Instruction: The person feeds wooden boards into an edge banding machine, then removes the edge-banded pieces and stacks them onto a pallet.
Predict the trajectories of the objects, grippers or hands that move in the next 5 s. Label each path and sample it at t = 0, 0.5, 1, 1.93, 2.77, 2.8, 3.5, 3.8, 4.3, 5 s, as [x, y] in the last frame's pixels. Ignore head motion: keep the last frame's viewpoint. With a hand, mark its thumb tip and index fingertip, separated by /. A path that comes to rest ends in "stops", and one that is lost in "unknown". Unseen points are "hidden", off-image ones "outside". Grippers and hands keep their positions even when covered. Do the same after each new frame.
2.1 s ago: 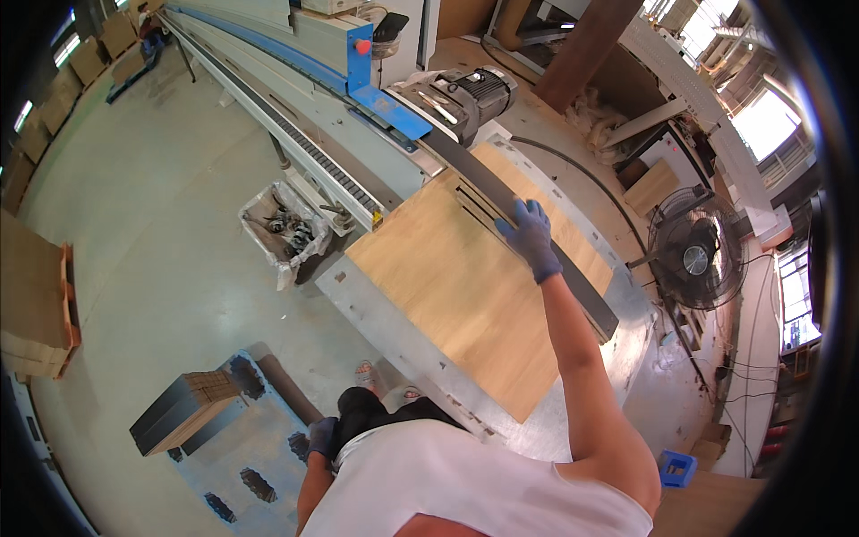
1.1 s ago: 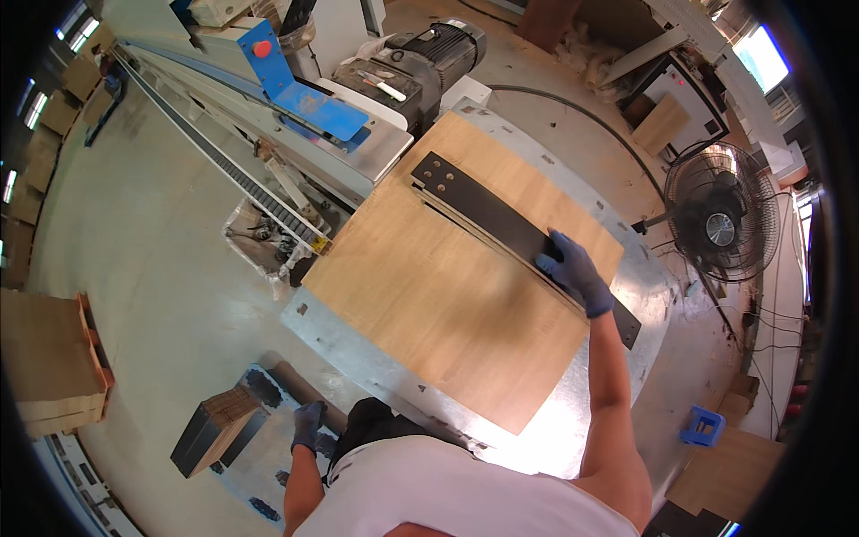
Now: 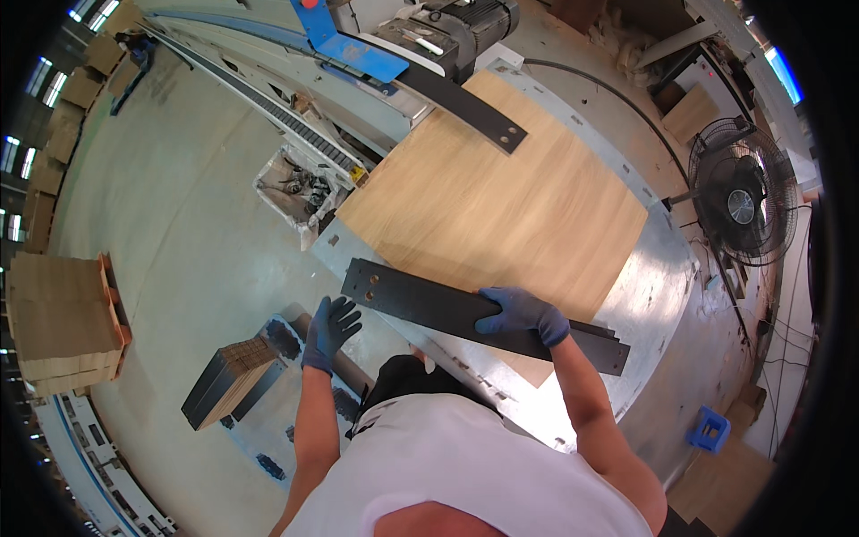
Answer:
stack of long black boards: [483, 317] [476, 330] [479, 315] [500, 306] [510, 316] [510, 316] [508, 315] [507, 310] [504, 308] [373, 329]
left hand: [326, 298]/[345, 297] [338, 294]/[358, 291] [345, 264]/[364, 262] [395, 201]/[412, 201] [405, 225]/[421, 218] [404, 225]/[420, 218] [399, 223]/[417, 218] [436, 236]/[435, 219] [434, 238]/[428, 227] [313, 354]/[324, 340]
right hand: [480, 326]/[477, 294] [476, 340]/[470, 303] [498, 331]/[476, 290] [488, 336]/[509, 288] [509, 355]/[531, 308] [509, 354]/[531, 308] [512, 350]/[531, 307] [513, 349]/[531, 307] [516, 349]/[529, 302] [401, 354]/[371, 317]

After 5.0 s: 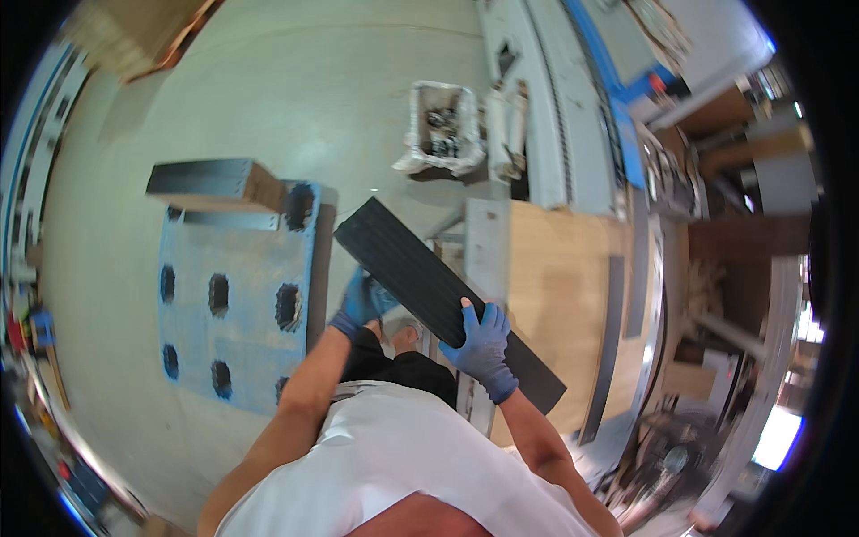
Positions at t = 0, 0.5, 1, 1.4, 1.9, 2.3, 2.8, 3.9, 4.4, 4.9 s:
stack of long black boards: [447, 303] [301, 263] [232, 230] [210, 229] [193, 244] [202, 236] [211, 228] [218, 213] [228, 216] [225, 215]
left hand: [366, 264]/[390, 264] [333, 267]/[341, 247] [242, 238]/[250, 220] [209, 239]/[218, 232] [210, 251]/[217, 247] [210, 244]/[215, 241] [217, 236]/[223, 236] [233, 225]/[238, 227] [235, 223]/[241, 231] [232, 217]/[239, 228]
right hand: [446, 343]/[466, 298] [330, 289]/[332, 233] [250, 231]/[244, 208] [209, 224]/[211, 223] [209, 244]/[217, 242] [213, 239]/[224, 231] [222, 232]/[231, 224] [239, 231]/[243, 217] [268, 250]/[272, 241] [285, 241]/[292, 234]

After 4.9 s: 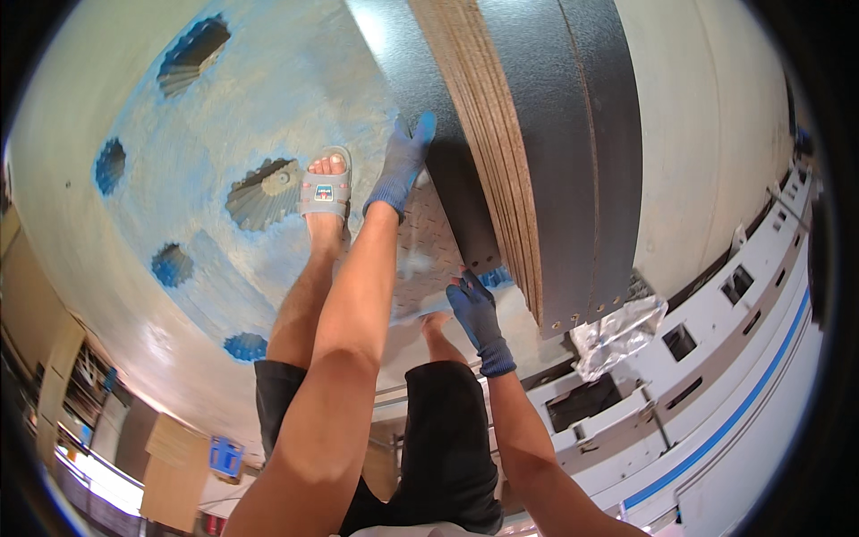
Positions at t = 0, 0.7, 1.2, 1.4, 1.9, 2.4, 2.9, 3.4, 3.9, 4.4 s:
left hand: [429, 113]/[403, 110] [416, 244]/[421, 250] [407, 401]/[412, 390] [414, 401]/[419, 366] [374, 400]/[371, 376] [349, 400]/[346, 389] [453, 440]/[448, 417] [501, 483]/[528, 478] [501, 472]/[532, 464] [497, 472]/[535, 462]
right hand: [451, 289]/[461, 269] [492, 345]/[499, 319] [540, 408]/[553, 382] [538, 423]/[546, 402] [449, 466]/[449, 453] [444, 506]/[446, 501] [412, 512]/[415, 516] [412, 505]/[411, 507] [409, 501]/[406, 503] [409, 501]/[405, 503]

